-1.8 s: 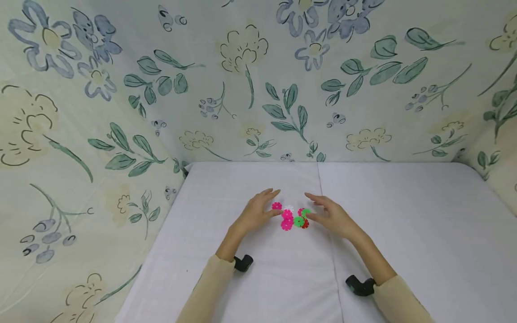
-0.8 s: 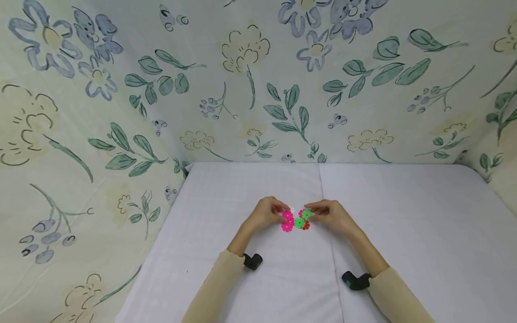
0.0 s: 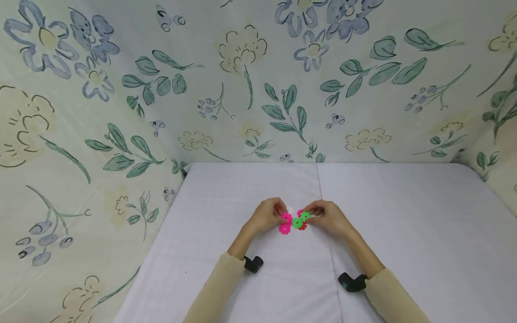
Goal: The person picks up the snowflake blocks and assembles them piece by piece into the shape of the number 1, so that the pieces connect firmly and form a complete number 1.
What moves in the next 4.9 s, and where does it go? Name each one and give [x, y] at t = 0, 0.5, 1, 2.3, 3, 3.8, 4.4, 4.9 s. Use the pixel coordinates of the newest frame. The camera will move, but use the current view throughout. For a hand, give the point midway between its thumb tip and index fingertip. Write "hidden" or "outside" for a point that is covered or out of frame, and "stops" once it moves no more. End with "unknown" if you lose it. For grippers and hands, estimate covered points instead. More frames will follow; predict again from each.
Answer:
green snowflake block: [305, 215] [306, 217] [305, 219] [299, 212] stops
right hand: [311, 217] [311, 217] [309, 218] [305, 209] stops

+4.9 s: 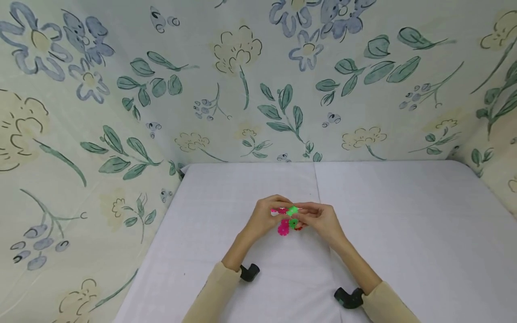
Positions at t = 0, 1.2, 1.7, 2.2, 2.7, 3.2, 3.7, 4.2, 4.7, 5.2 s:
green snowflake block: [295, 223] [295, 223] [294, 222] [295, 230] [298, 229] [301, 215] [300, 211] stops
right hand: [299, 211] [304, 217] [297, 223] [299, 226] [300, 232] [305, 215] [305, 210] stops

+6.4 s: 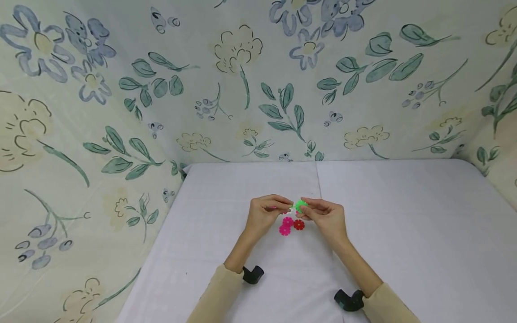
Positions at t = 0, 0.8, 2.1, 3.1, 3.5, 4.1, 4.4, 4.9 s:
pink snowflake block: [281, 208] [282, 208] [273, 211] [265, 208] stops
green snowflake block: [291, 208] [292, 208] [283, 211] [275, 208] [276, 208] stops
green snowflake block: [301, 206] [301, 206] [292, 212] [284, 209] [285, 209] stops
red snowflake block: [299, 224] [299, 224] [299, 224] [299, 224] [298, 224] [300, 226] [298, 216] [298, 212]
right hand: [307, 204] [307, 202] [301, 213] [305, 221] [302, 224] [305, 225] [304, 217] [304, 212]

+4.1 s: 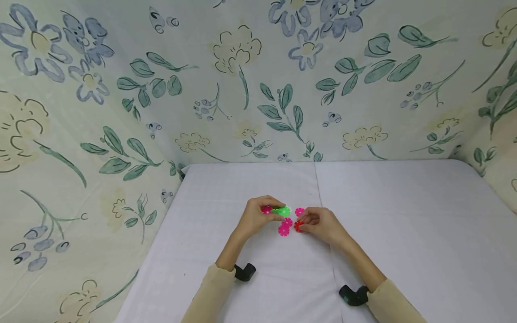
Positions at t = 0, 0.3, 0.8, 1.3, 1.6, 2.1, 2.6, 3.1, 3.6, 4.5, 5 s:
green snowflake block: [276, 211] [276, 211] [277, 211] [277, 212] [278, 212] [279, 213] [277, 211] [277, 214] [276, 214] [272, 214] [266, 209]
green snowflake block: [285, 212] [285, 212] [286, 212] [286, 214] [287, 214] [288, 215] [284, 213] [284, 215] [282, 215] [280, 215] [271, 213]
red snowflake block: [299, 226] [297, 216] [297, 212] [296, 213] [296, 213] [296, 213] [294, 213] [293, 215] [292, 215] [291, 215] [281, 211]
right hand: [304, 225] [303, 217] [303, 212] [302, 213] [302, 214] [302, 216] [302, 213] [301, 214] [301, 213] [302, 213] [300, 220]

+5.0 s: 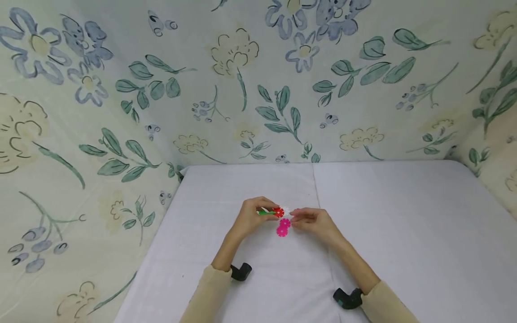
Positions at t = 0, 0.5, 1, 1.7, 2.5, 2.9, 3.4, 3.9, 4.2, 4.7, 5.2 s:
pink snowflake block: [282, 231] [282, 231] [283, 231] [288, 230] [291, 214] stops
right hand: [297, 221] [290, 228] [287, 232] [293, 230] [297, 214] stops

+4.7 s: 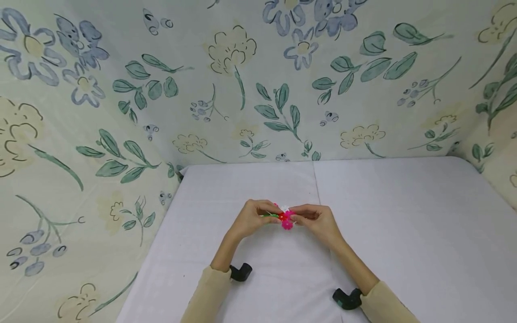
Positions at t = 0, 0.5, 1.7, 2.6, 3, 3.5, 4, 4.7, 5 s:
green snowflake block: [274, 215] [273, 217] [263, 213] [259, 212] [259, 213] [259, 213] [260, 213] stops
red snowflake block: [282, 216] [281, 215] [272, 213] stops
pink snowflake block: [289, 215] [288, 216] [279, 214] [275, 213] [275, 214] [275, 215] [278, 215] stops
pink snowflake block: [288, 224] [288, 224] [288, 224] [287, 224] [287, 224] [289, 226] [289, 214] stops

